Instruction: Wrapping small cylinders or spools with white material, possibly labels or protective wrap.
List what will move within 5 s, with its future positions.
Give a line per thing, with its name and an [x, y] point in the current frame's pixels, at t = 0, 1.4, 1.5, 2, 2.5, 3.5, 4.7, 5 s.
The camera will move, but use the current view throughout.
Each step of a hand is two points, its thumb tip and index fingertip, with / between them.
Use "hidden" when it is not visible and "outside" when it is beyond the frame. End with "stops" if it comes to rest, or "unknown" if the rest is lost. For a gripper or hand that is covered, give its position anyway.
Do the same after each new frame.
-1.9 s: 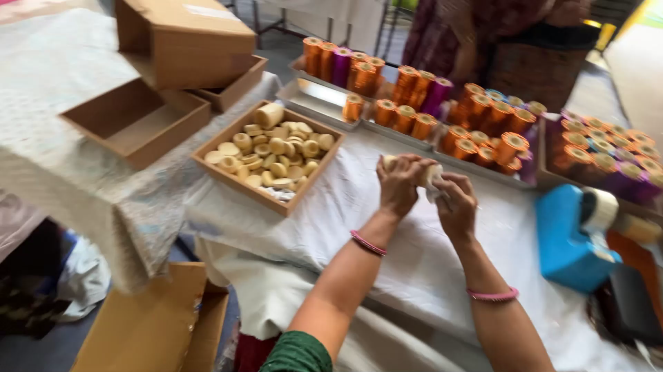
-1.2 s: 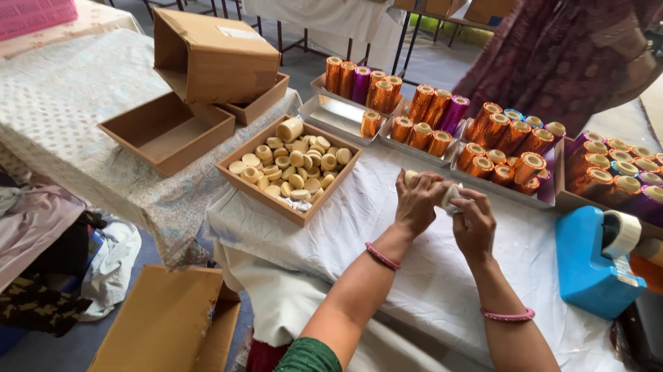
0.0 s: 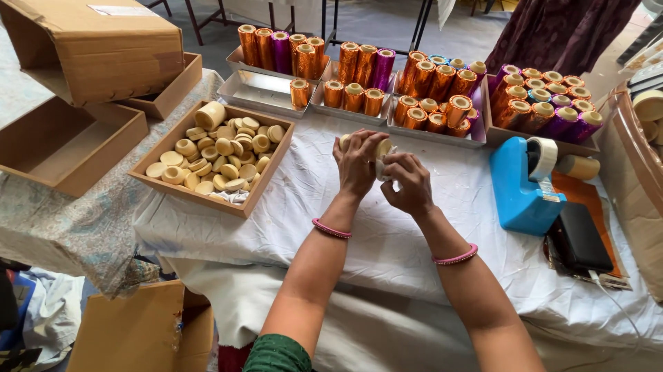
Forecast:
small white cloth: [386, 168] [387, 152] [383, 156] [397, 145] [381, 150] [394, 153] [396, 155] [400, 141]
left hand: [381, 151]/[385, 135] [378, 150]/[386, 139] [379, 151]/[383, 134] [382, 158]/[388, 137] [362, 137]/[369, 144] [363, 134]/[353, 134] [361, 132]/[361, 131] [386, 154]/[375, 128]
right hand: [387, 177]/[387, 173] [383, 171]/[382, 170] [382, 174]/[381, 172] [397, 152]/[400, 148] [385, 165]/[374, 154] [392, 168]/[383, 154] [387, 167]/[382, 155] [397, 156]/[402, 145]

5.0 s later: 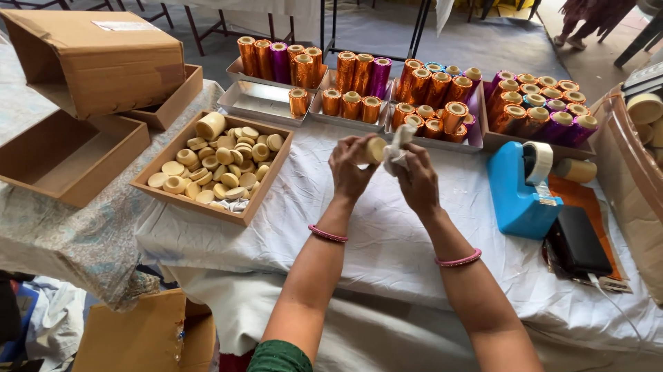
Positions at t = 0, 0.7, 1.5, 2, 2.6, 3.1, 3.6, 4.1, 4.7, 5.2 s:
cream wooden cylinder: [371, 151] [365, 154] [370, 154] [381, 161] [370, 154] [372, 148] [377, 156] [370, 151] [360, 149] [370, 150]
small white cloth: [398, 149] [397, 161] [388, 160] [406, 160] [388, 155] [386, 156] [401, 144] [388, 145] [388, 148] [381, 185]
left hand: [383, 162]/[372, 136] [375, 165]/[383, 143] [380, 163]/[385, 143] [393, 171]/[399, 152] [379, 162]/[379, 139] [377, 162]/[373, 135] [388, 167]/[389, 143] [384, 164]/[375, 137] [352, 139]/[352, 144] [365, 143]/[357, 132]
right hand: [395, 163]/[399, 152] [393, 174]/[394, 169] [393, 167]/[391, 158] [409, 159]/[406, 150] [383, 170]/[381, 157] [385, 171]/[382, 171] [396, 158]/[398, 146] [391, 163]/[386, 149] [386, 167]/[372, 158] [394, 160]/[383, 165]

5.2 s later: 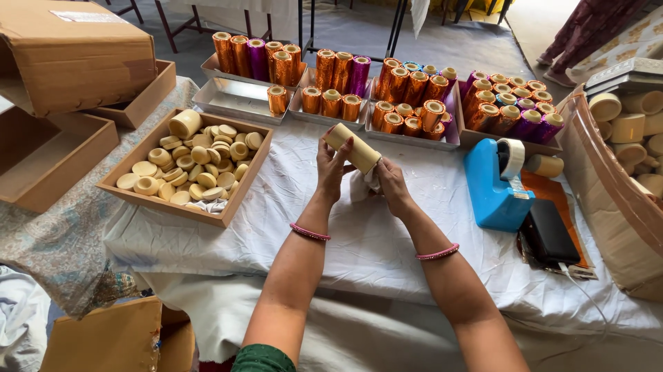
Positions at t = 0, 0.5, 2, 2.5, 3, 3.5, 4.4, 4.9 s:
small white cloth: [365, 183] [370, 156] [383, 161] [380, 153] [379, 164] [379, 163] [379, 163] [371, 154]
left hand: [349, 141]/[340, 130] [351, 141]/[347, 147] [355, 146]/[348, 142] [352, 144]/[348, 139] [349, 146]/[346, 136] [356, 146]/[345, 140] [354, 146]/[347, 139] [363, 157]/[362, 132]
right hand: [377, 158]/[366, 163] [363, 173]/[352, 162] [377, 164]/[379, 146] [379, 163]/[373, 148] [373, 168]/[374, 147] [374, 167]/[375, 146] [375, 167]/[373, 146] [372, 163]/[372, 149]

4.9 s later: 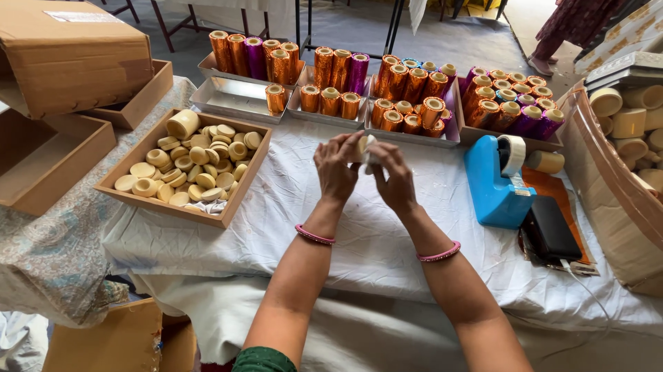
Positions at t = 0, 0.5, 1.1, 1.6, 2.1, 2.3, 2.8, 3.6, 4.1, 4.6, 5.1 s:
cream wooden cylinder: [352, 149] [350, 150] [349, 151] [351, 150] [342, 144] [336, 145] [349, 145] [335, 147] [341, 146] [353, 153] [359, 157]
small white cloth: [370, 153] [369, 156] [370, 157] [376, 153] [364, 164] [365, 154] [368, 181] [365, 160] [352, 167] [363, 162] [366, 159]
left hand: [362, 156]/[361, 131] [358, 154]/[364, 135] [356, 156]/[365, 138] [357, 156]/[367, 139] [358, 148]/[337, 126] [335, 136]/[328, 135] [343, 139]/[344, 137] [327, 137]/[327, 133] [328, 137]/[331, 136] [340, 141]/[344, 139] [350, 146]/[355, 144]
right hand: [371, 162]/[371, 148] [373, 164]/[367, 154] [371, 165]/[368, 158] [377, 160]/[374, 151] [368, 171]/[362, 166] [361, 169]/[365, 149] [373, 159]/[364, 167] [371, 169]/[366, 157] [351, 179]/[349, 165] [364, 167]/[361, 157] [365, 164]/[367, 153]

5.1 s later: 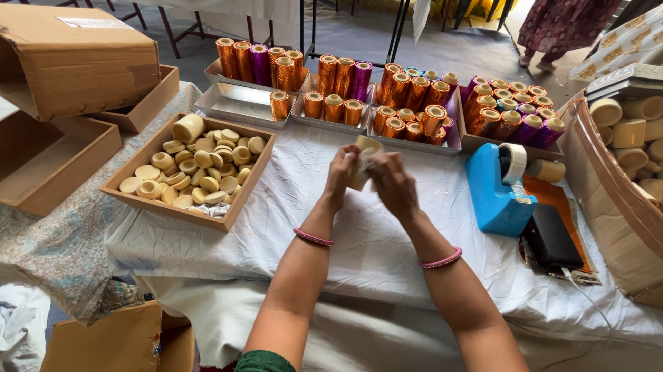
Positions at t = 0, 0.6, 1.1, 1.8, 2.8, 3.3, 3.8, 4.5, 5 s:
cream wooden cylinder: [362, 162] [357, 155] [344, 154] [354, 156] [356, 152] [360, 160] [360, 157] [359, 155] [346, 142]
small white cloth: [369, 163] [357, 175] [351, 171] [378, 154] [369, 165] [383, 158] [375, 159] [379, 158] [366, 164]
left hand: [353, 151]/[358, 149] [344, 145]/[351, 144] [328, 141]/[344, 144] [369, 168]/[365, 140] [363, 164]/[363, 139] [370, 173]/[374, 148] [371, 172]/[370, 145] [371, 166]/[361, 138] [360, 155]/[346, 136]
right hand: [368, 169]/[370, 158] [358, 181]/[357, 170] [358, 175]/[358, 164] [381, 161]/[378, 152] [369, 173]/[366, 169] [384, 164]/[382, 157] [375, 168]/[373, 164] [379, 165]/[378, 158] [366, 173]/[363, 165]

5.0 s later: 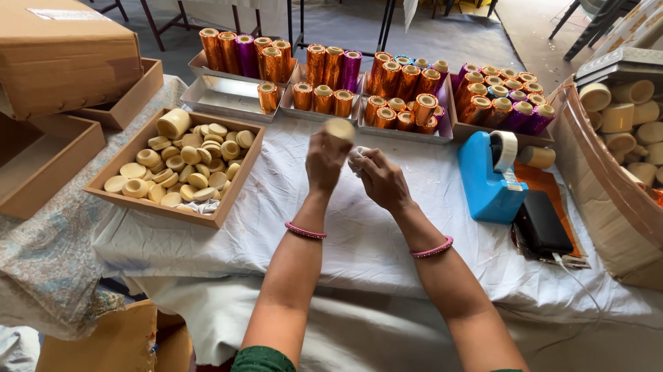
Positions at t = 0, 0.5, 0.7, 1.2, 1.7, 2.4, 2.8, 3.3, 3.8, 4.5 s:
cream wooden cylinder: [337, 137] [340, 147] [344, 145] [347, 145] [340, 151] [345, 149] [347, 155] [343, 151] [339, 150] [343, 154]
small white cloth: [357, 159] [362, 169] [361, 180] [363, 179] [368, 158] [368, 176] [378, 148] [370, 152] [360, 157] [366, 158]
left hand: [352, 150]/[337, 131] [334, 139]/[336, 139] [333, 139]/[338, 136] [338, 141]/[343, 137] [339, 141]/[336, 138] [339, 142]/[339, 137] [351, 157]/[349, 137] [348, 155]/[360, 140] stops
right hand: [358, 169]/[355, 160] [361, 162]/[367, 144] [362, 161]/[360, 157] [369, 160]/[367, 150] [364, 165]/[364, 151] [366, 164]/[368, 148] [374, 155]/[384, 143] [365, 159]/[368, 149] [358, 163]/[361, 155] [364, 161]/[369, 153]

